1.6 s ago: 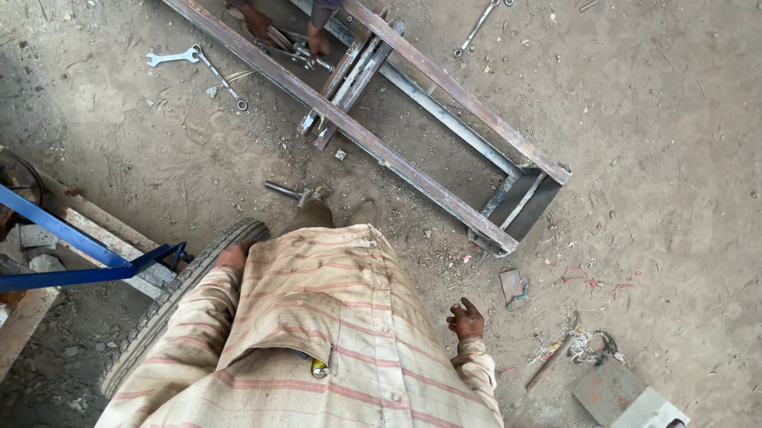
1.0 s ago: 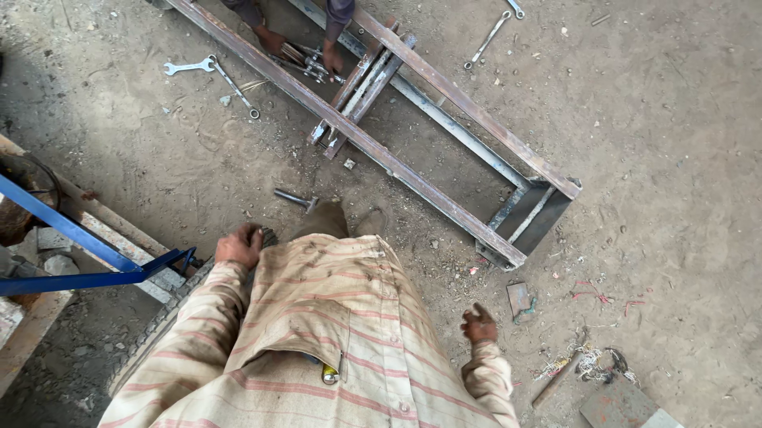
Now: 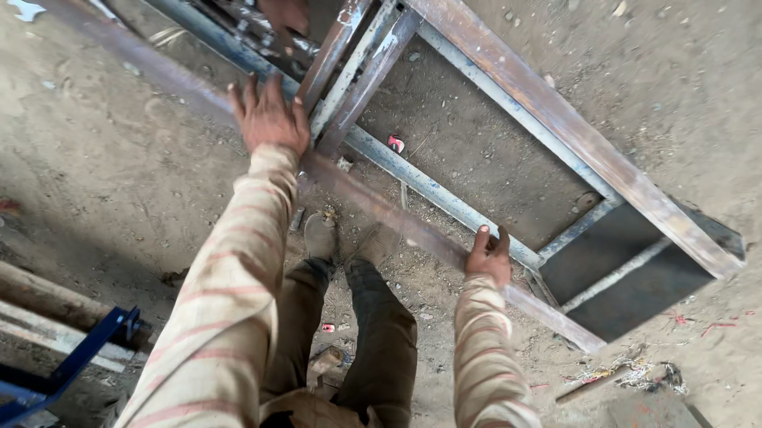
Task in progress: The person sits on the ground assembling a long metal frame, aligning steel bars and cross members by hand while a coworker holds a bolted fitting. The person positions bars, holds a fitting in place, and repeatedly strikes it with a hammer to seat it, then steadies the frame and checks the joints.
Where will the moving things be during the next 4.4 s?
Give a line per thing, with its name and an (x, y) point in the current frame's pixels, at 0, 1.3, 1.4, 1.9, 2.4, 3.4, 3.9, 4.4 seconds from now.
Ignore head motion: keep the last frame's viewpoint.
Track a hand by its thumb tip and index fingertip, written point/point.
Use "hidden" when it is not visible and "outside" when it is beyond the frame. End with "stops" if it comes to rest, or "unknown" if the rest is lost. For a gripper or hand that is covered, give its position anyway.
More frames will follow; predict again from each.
small pale metal bushing: hidden hidden hidden hidden hidden hidden (311, 201) (288, 203)
left hand: (306, 87)/(287, 50) (298, 107)/(291, 86) (297, 103)/(289, 82) (298, 83)/(278, 53) (315, 195)/(308, 181) (335, 146)/(339, 135) (320, 199)/(310, 171) (296, 201)/(279, 177)
right hand: (482, 221)/(505, 221) (482, 241)/(491, 238) (486, 239)/(494, 236) (492, 233)/(496, 234) (496, 220)/(505, 218) (503, 226)/(508, 234) (499, 224)/(514, 223) (490, 246)/(495, 247)

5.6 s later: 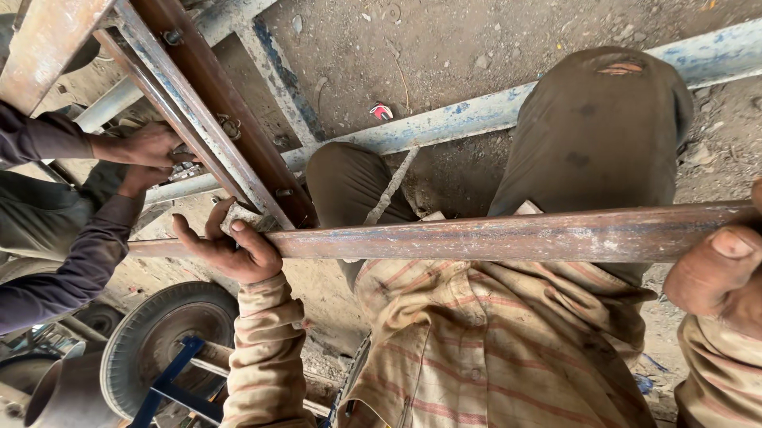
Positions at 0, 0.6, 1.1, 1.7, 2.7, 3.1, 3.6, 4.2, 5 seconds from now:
small pale metal bushing: (243, 220) (249, 213) (245, 209) hidden (247, 211) (260, 216) (283, 225) (322, 240) (409, 121)
left hand: (235, 224)/(174, 221) (249, 215)/(191, 213) (266, 200)/(194, 199) (268, 201)/(196, 190) (270, 209)/(210, 202) (248, 238)/(171, 260) (282, 326)/(208, 358) (166, 268)/(130, 272) (159, 201)/(167, 200)
right hand: (642, 241)/(653, 238) (700, 225)/(702, 232) outside outside outside outside (330, 284)/(309, 227) (331, 235)/(289, 225) (400, 126)/(398, 61)

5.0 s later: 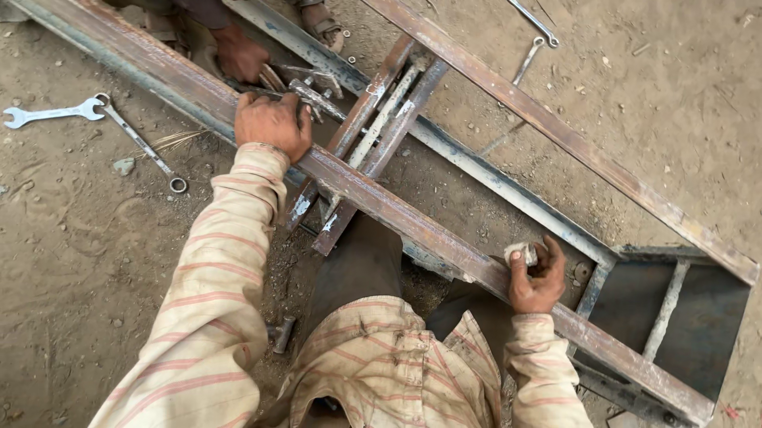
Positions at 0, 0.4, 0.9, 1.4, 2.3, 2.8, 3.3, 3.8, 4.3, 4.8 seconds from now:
small pale metal bushing: (520, 254) (524, 250) (520, 241) (517, 236) hidden hidden hidden hidden hidden hidden
left hand: (308, 107)/(294, 108) (317, 113)/(301, 116) (323, 114)/(299, 127) (329, 123)/(298, 134) (325, 132)/(295, 141) (323, 138)/(294, 147) (325, 139)/(296, 148) (329, 142)/(301, 150) stops
right hand: (519, 253)/(546, 237) (527, 249)/(547, 237) (520, 234)/(541, 225) (514, 237)/(525, 221) (394, 143)/(381, 145) (398, 137)/(375, 137) (403, 140)/(383, 139) (408, 139)/(384, 138) stops

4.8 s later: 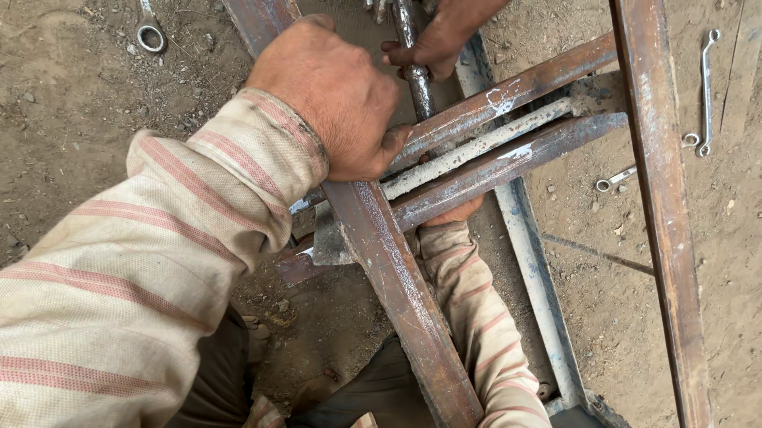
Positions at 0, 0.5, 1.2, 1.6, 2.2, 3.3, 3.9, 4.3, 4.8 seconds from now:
left hand: (394, 144)/(350, 119) (393, 139)/(348, 117) (394, 139)/(344, 116) (396, 137)/(350, 112) (394, 129)/(347, 108) (390, 133)/(377, 94) (395, 131)/(344, 113) (399, 133)/(350, 115) (395, 115)/(349, 99)
right hand: (489, 172)/(459, 141) (486, 171)/(456, 142) (483, 171)/(454, 142) (487, 157)/(456, 126) (484, 169)/(453, 141) (480, 171)/(451, 144) (474, 169)/(450, 149) (472, 163)/(442, 145) (509, 296)/(493, 258)

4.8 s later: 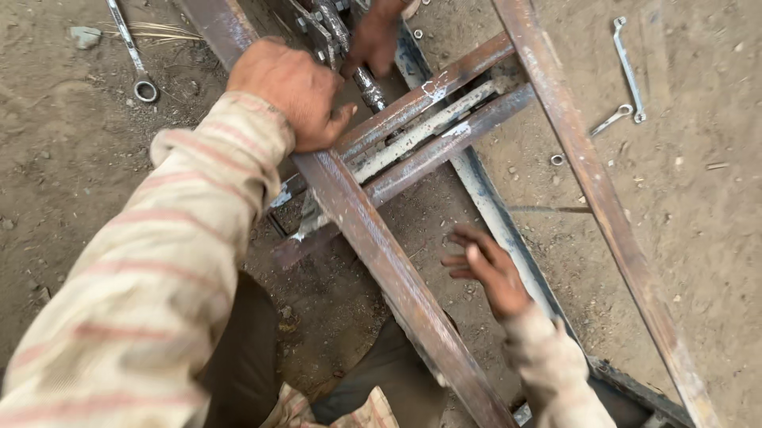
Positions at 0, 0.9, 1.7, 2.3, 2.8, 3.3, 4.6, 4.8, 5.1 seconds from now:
metal hammer with dark handle: hidden (177, 297) (171, 299) (128, 273) (378, 336) outside (526, 140) outside (459, 129)
left hand: (345, 111)/(308, 105) (229, 349)/(225, 337) (203, 303)/(210, 286) (143, 294)/(131, 280) outside/(370, 385) (344, 100)/(332, 82) (334, 98)/(325, 76) (335, 101)/(323, 78) (333, 100)/(327, 70)
right hand: (472, 251)/(459, 228) (410, 320)/(447, 278) (408, 325)/(447, 278) (385, 326)/(438, 285) (422, 303)/(443, 277) outside/(713, 230) (496, 202)/(505, 193) outside (449, 174)/(460, 168)

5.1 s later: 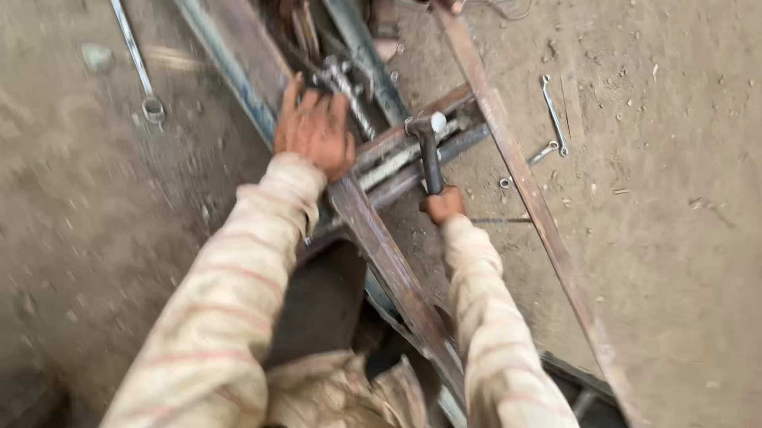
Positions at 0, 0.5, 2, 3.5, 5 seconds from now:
metal hammer with dark handle: (430, 157) (700, 226) (411, 256) stops
left hand: (343, 133)/(339, 111) (342, 132)/(336, 110) (307, 112)/(315, 106) (318, 108)/(314, 110) (338, 125)/(333, 124)
right hand: (423, 192)/(431, 188) (563, 173)/(583, 172) (446, 319)/(444, 302) (408, 370)/(410, 374) (410, 379)/(413, 376)

